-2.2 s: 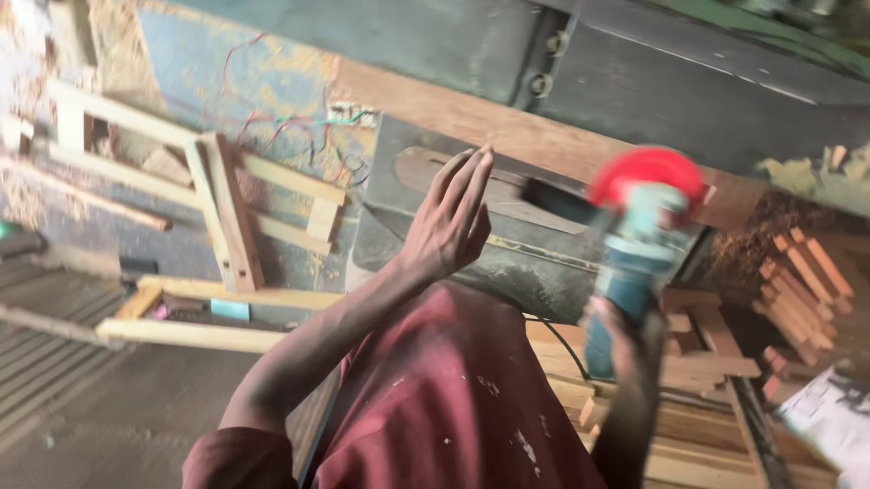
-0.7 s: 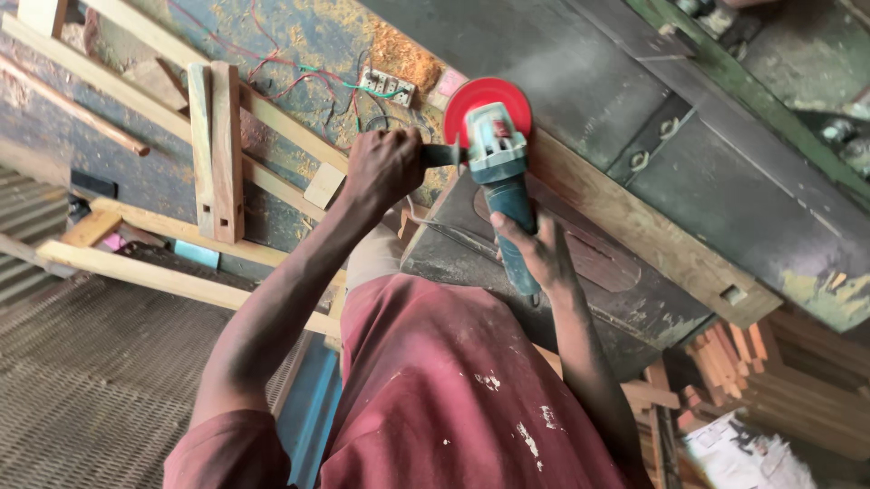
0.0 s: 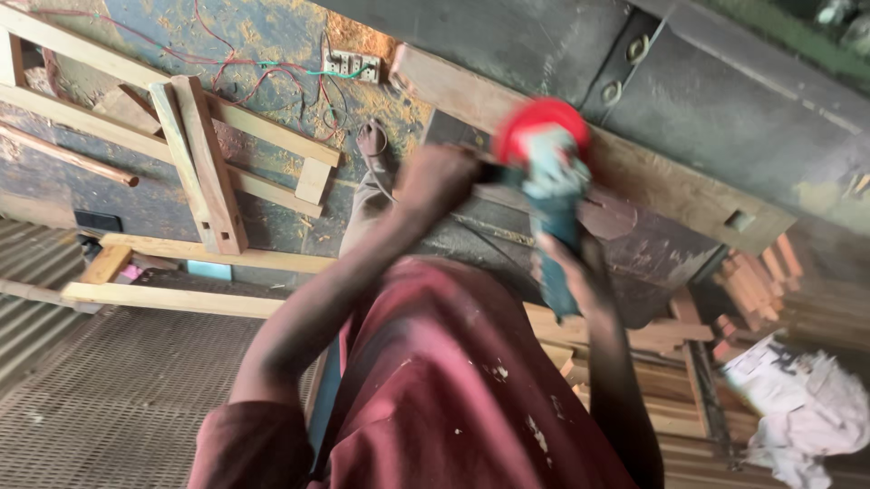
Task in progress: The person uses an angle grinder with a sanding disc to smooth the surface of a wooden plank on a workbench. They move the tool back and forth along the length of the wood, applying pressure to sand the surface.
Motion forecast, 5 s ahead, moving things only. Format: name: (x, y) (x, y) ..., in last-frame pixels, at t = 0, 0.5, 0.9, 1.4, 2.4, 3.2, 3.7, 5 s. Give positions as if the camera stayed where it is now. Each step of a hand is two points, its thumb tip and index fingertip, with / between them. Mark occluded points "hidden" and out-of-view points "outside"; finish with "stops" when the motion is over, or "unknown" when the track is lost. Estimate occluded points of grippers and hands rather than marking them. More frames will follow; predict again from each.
teal angle grinder with red sanding disc: (553, 190) (586, 206) (636, 246) (410, 153) (579, 229) (605, 232) (590, 213) (717, 257)
left hand: (463, 167)/(463, 171) (488, 187)/(488, 189) (559, 210)/(557, 208) (323, 147)/(317, 152) (503, 197)/(500, 201) (514, 196)/(514, 197) (505, 186)/(502, 171) (646, 214)/(644, 210)
right hand: (543, 236)/(541, 231) (591, 257)/(579, 247) (630, 283)/(612, 286) (409, 198)/(421, 204) (569, 266)/(560, 268) (598, 274)/(589, 270) (585, 255)/(575, 249) (710, 288)/(683, 290)

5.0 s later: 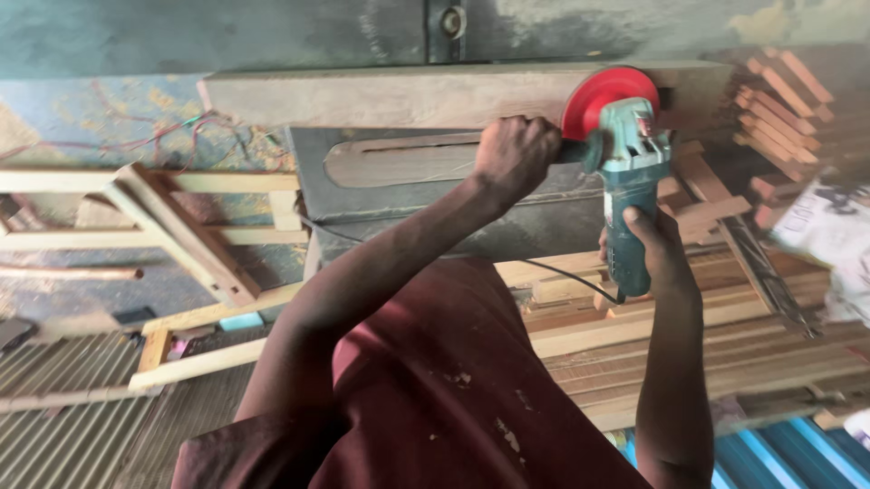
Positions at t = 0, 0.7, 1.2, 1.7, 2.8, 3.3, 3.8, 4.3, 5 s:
teal angle grinder with red sanding disc: (633, 170) (519, 182) (589, 192) (335, 176) (352, 169) (278, 156) (283, 169) (265, 161) (381, 180)
left hand: (543, 149)/(542, 144) (422, 179)/(417, 182) (492, 185)/(493, 179) (262, 187)/(247, 204) (271, 193)/(269, 199) (213, 177)/(213, 189) (214, 188)/(212, 206) (201, 173)/(193, 195) (301, 186)/(302, 200)
right hand: (630, 210)/(614, 216) (534, 232)/(524, 221) (595, 235)/(584, 229) (364, 232)/(384, 220) (365, 214)/(384, 216) (275, 210)/(313, 213) (281, 215)/(314, 224) (254, 212)/(294, 224) (382, 226)/(396, 228)

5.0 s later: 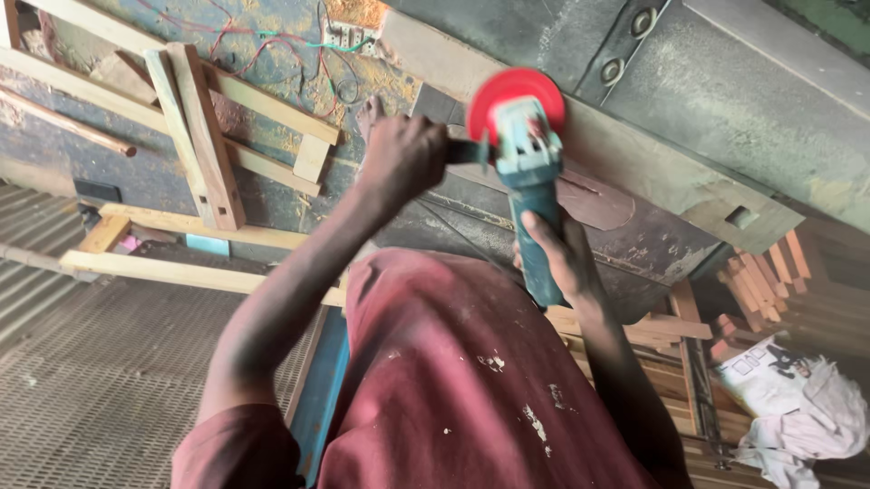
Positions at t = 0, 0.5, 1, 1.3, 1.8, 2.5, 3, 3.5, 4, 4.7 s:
teal angle grinder with red sanding disc: (529, 171) (497, 141) (726, 271) (639, 229) (435, 131) (503, 164) (686, 260) (683, 255) (732, 270) (666, 260)
left hand: (439, 137)/(430, 150) (417, 118)/(401, 123) (649, 219)/(643, 218) (554, 191)/(551, 190) (346, 118)/(337, 136) (416, 145)/(405, 144) (618, 198)/(608, 201) (605, 205)/(597, 205) (658, 211)/(644, 212) (610, 219)/(601, 218)
right hand: (527, 212)/(522, 219) (516, 196)/(515, 201) (717, 307)/(684, 302) (636, 271)/(615, 270) (441, 181)/(447, 188) (509, 210)/(506, 219) (682, 297)/(655, 289) (697, 305)/(664, 294) (746, 320)/(704, 314) (675, 312)/(652, 297)

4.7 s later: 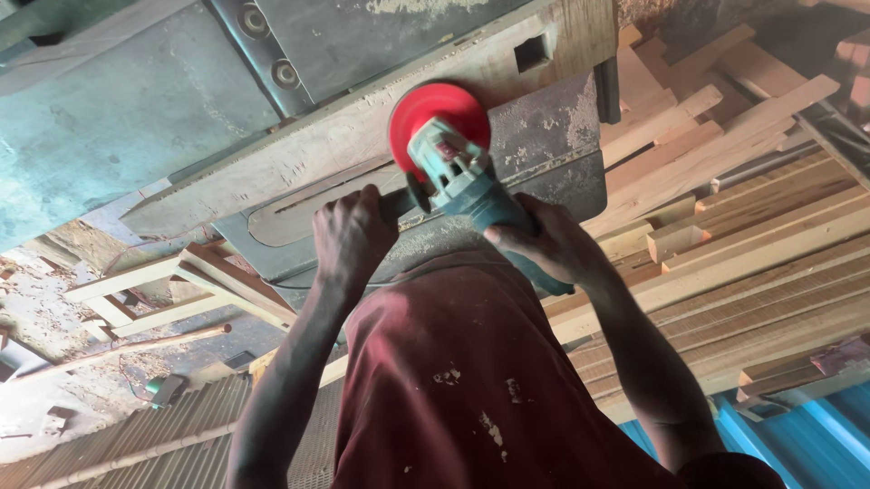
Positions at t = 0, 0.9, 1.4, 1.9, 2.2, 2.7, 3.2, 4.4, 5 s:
teal angle grinder with red sanding disc: (466, 187) (440, 181) (617, 118) (640, 114) (657, 119) (625, 111) (536, 139) (374, 192) (259, 226)
left hand: (383, 204)/(374, 210) (362, 195)/(356, 205) (491, 116)/(485, 132) (523, 104)/(510, 118) (539, 107)/(535, 108) (506, 105)/(501, 106) (442, 155)/(432, 160) (316, 226)/(318, 231) (235, 250)/(239, 264)
right hand: (495, 236)/(498, 222) (473, 232)/(483, 218) (634, 174)/(618, 178) (653, 169)/(630, 174) (664, 165)/(639, 172) (631, 164)/(613, 169) (567, 189)/(556, 193) (391, 231)/(411, 225) (252, 277)/(285, 264)

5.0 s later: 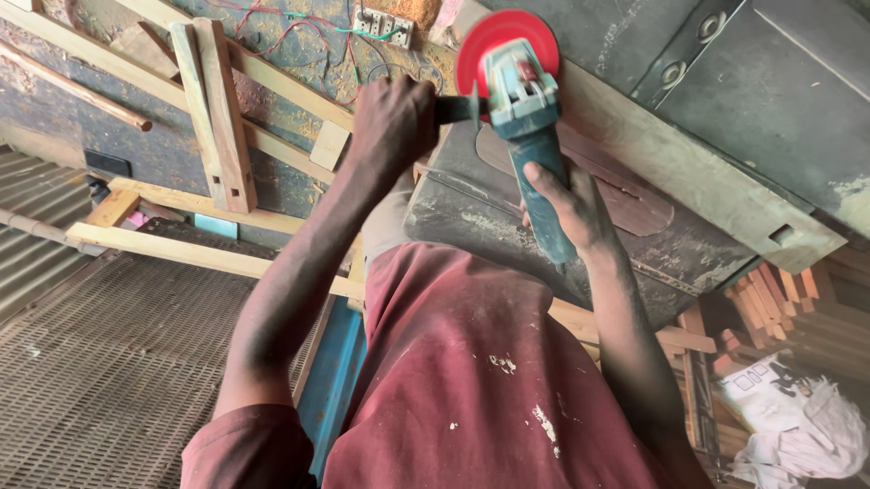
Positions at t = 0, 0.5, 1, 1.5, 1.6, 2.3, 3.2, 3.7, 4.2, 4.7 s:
teal angle grinder with red sanding disc: (525, 120) (500, 101) (519, 112) (568, 141) (583, 151) (677, 217) (712, 263) (606, 177) (678, 226) (704, 262)
left hand: (429, 101)/(414, 114) (409, 91)/(390, 104) (424, 98)/(411, 109) (480, 115)/(459, 127) (493, 125)/(474, 133) (586, 166)/(573, 170) (634, 209)/(626, 207) (524, 146)/(506, 148) (587, 180)/(578, 181) (608, 210)/(600, 216)
right hand: (532, 169)/(524, 176) (511, 149)/(508, 167) (532, 162)/(530, 176) (582, 191)/(571, 200) (594, 200)/(582, 210) (675, 258)/(654, 256) (709, 306)/(682, 300) (622, 238)/(604, 237) (696, 282)/(668, 278) (708, 302)/(680, 292)

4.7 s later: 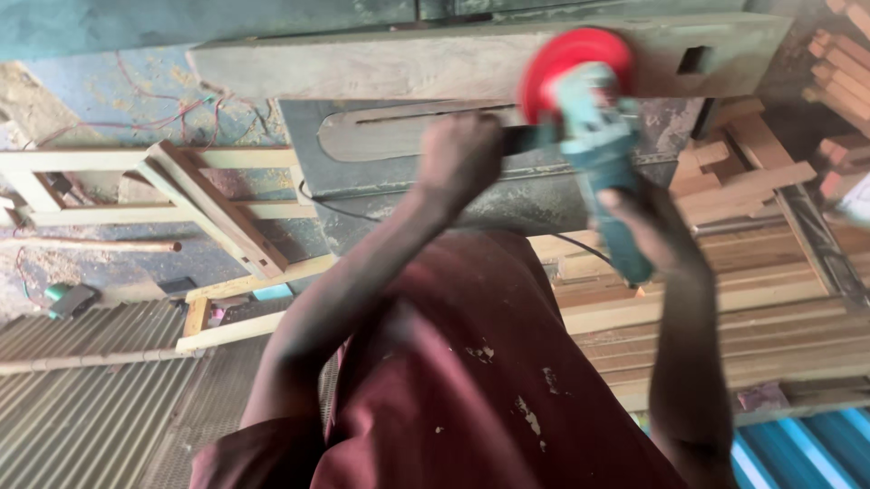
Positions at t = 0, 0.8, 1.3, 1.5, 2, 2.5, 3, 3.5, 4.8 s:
teal angle grinder with red sanding disc: (600, 144) (674, 161) (434, 141) (379, 135) (713, 157) (405, 131) (630, 129) (627, 134) (612, 133)
left hand: (485, 144)/(483, 154) (560, 136)/(551, 140) (361, 156)/(348, 166) (322, 149)/(300, 170) (597, 126)/(583, 133) (338, 141)/(316, 160) (517, 120)/(510, 127) (514, 132)/(504, 137) (516, 109)/(512, 127)
right hand: (606, 193)/(593, 189) (679, 211)/(661, 200) (480, 202)/(477, 196) (419, 199)/(442, 182) (717, 212)/(690, 202) (449, 191)/(454, 179) (664, 195)/(641, 197) (658, 192)/(631, 192) (643, 210)/(644, 179)

